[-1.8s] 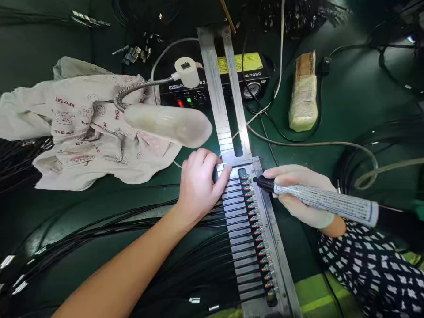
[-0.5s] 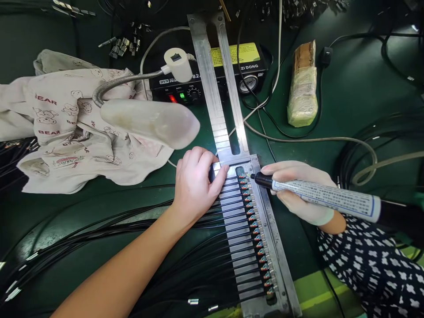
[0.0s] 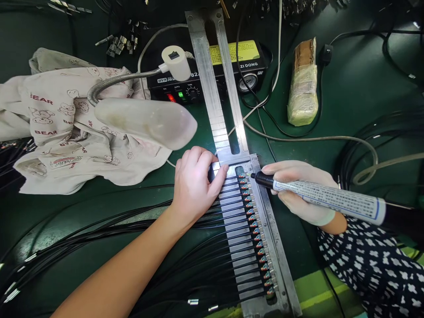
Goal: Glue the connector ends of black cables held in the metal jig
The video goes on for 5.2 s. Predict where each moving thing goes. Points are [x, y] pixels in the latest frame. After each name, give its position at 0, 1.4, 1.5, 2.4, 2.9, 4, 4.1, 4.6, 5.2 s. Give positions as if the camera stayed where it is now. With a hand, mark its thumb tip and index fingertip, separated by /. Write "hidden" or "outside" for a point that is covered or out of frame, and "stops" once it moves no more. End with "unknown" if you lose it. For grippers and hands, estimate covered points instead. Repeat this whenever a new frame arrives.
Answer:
glue dispenser syringe with printed label and black tip: [321, 195] [325, 199] [325, 199] [326, 204] [330, 205] [327, 202] [327, 203] [329, 205] [332, 217]
right hand: [274, 193]/[276, 179] [276, 198]/[276, 184] [275, 196]/[276, 183] [276, 199]/[275, 186] [279, 201]/[277, 188] [278, 200]/[277, 185] [277, 200]/[276, 185] [280, 200]/[277, 189] [280, 210]/[279, 201]

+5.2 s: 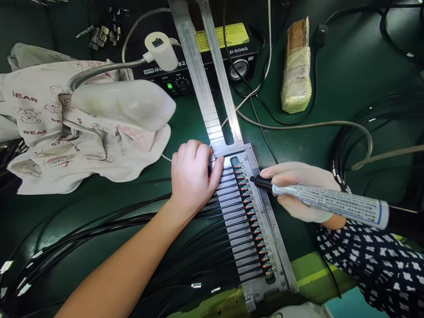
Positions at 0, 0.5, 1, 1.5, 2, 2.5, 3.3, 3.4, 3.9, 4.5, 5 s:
glue dispenser syringe with printed label and black tip: [322, 198] [322, 196] [324, 198] [323, 196] [322, 195] [321, 193] [323, 195] [323, 196] [326, 206] [329, 208] [329, 205]
right hand: [274, 196]/[271, 187] [273, 196]/[271, 184] [274, 198]/[272, 184] [274, 198]/[272, 182] [273, 197]/[271, 180] [273, 195]/[271, 178] [274, 198]/[272, 180] [274, 199]/[273, 181] [273, 210]/[273, 192] [276, 209]/[276, 190] [275, 205]/[273, 187]

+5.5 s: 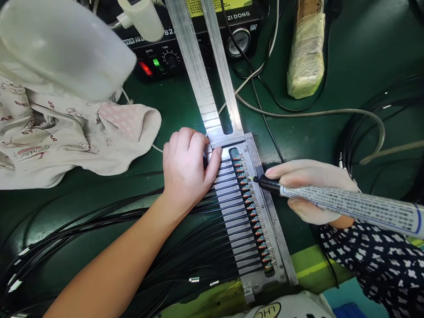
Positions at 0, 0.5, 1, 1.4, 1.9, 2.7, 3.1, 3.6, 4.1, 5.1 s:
glue dispenser syringe with printed label and black tip: [341, 201] [338, 201] [337, 200] [339, 201] [342, 204] [344, 206] [369, 225] [343, 217] [344, 219] [348, 220]
right hand: [281, 201]/[279, 183] [278, 202]/[279, 180] [278, 203]/[277, 181] [279, 205]/[280, 182] [282, 204]/[283, 184] [283, 207]/[282, 189] [300, 216]/[299, 196] [281, 213]/[280, 196] [282, 215]/[281, 197] [285, 212]/[284, 197]

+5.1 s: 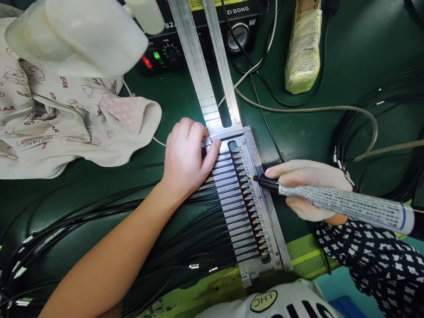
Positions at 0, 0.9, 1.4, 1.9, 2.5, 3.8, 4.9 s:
glue dispenser syringe with printed label and black tip: [336, 201] [342, 206] [336, 210] [338, 211] [338, 209] [339, 220] [341, 220]
right hand: [279, 198]/[278, 182] [283, 205]/[283, 186] [279, 211]/[281, 190] [279, 213]/[282, 192] [280, 210]/[282, 192] [283, 219]/[281, 201] [283, 223]/[282, 204]

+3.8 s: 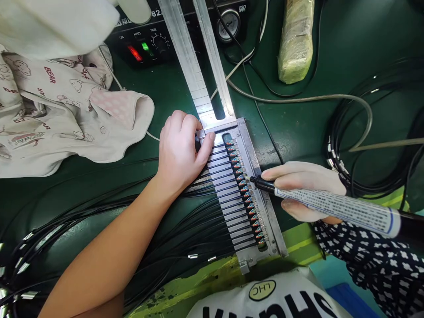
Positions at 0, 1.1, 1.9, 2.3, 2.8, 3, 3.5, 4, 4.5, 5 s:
glue dispenser syringe with printed label and black tip: [328, 203] [329, 203] [342, 224] [332, 217] [336, 221] [336, 220] [332, 215] [348, 230] [337, 227] [341, 228]
right hand: [276, 206]/[273, 188] [276, 210]/[274, 190] [283, 217]/[279, 206] [277, 218]/[276, 205] [280, 217]/[279, 208] [279, 217]/[279, 207] [279, 214]/[277, 200] [288, 216]/[285, 210] [283, 223]/[280, 212] [285, 222]/[282, 215]

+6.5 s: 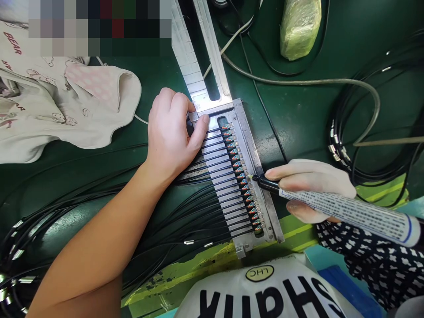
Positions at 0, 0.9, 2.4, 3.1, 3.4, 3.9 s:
glue dispenser syringe with printed label and black tip: [339, 207] [356, 221] [346, 224] [340, 221] [352, 238] [346, 231]
right hand: [280, 203]/[279, 194] [294, 212]/[290, 201] [286, 218]/[283, 210] [284, 217]/[283, 204] [292, 230]/[289, 216] [288, 222]/[286, 216]

